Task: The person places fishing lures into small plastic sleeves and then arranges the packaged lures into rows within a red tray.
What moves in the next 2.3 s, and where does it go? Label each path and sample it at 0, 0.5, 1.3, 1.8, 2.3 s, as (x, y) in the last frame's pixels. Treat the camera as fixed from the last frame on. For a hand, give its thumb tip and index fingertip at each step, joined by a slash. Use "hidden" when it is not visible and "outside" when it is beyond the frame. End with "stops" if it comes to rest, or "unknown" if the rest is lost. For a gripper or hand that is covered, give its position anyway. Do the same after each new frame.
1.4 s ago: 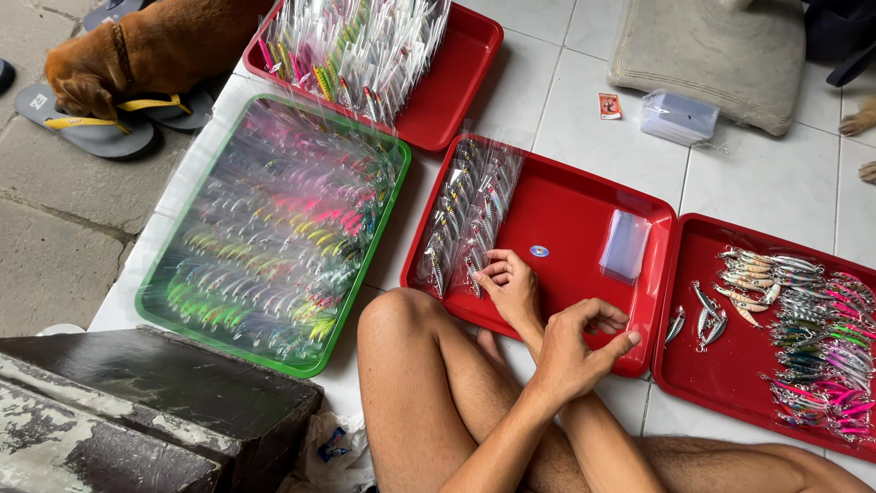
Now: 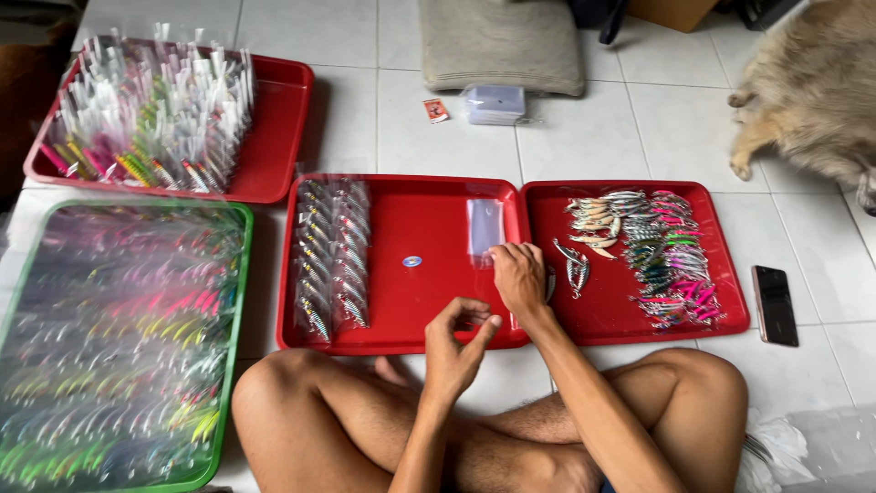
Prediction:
clear plastic sleeve: (478, 319) (502, 328) (495, 322) (508, 332) (505, 327)
silver fishing lure: (550, 283) (551, 281) (552, 276) (557, 272) (565, 270)
left hand: (500, 319)/(488, 309) (507, 345)/(508, 336) (493, 337)/(495, 319) (499, 339)/(505, 327) (500, 322)/(500, 313)
right hand: (494, 256)/(490, 253) (552, 281)/(540, 275) (552, 288)/(556, 278) (555, 280)/(559, 270) (565, 274)/(569, 263)

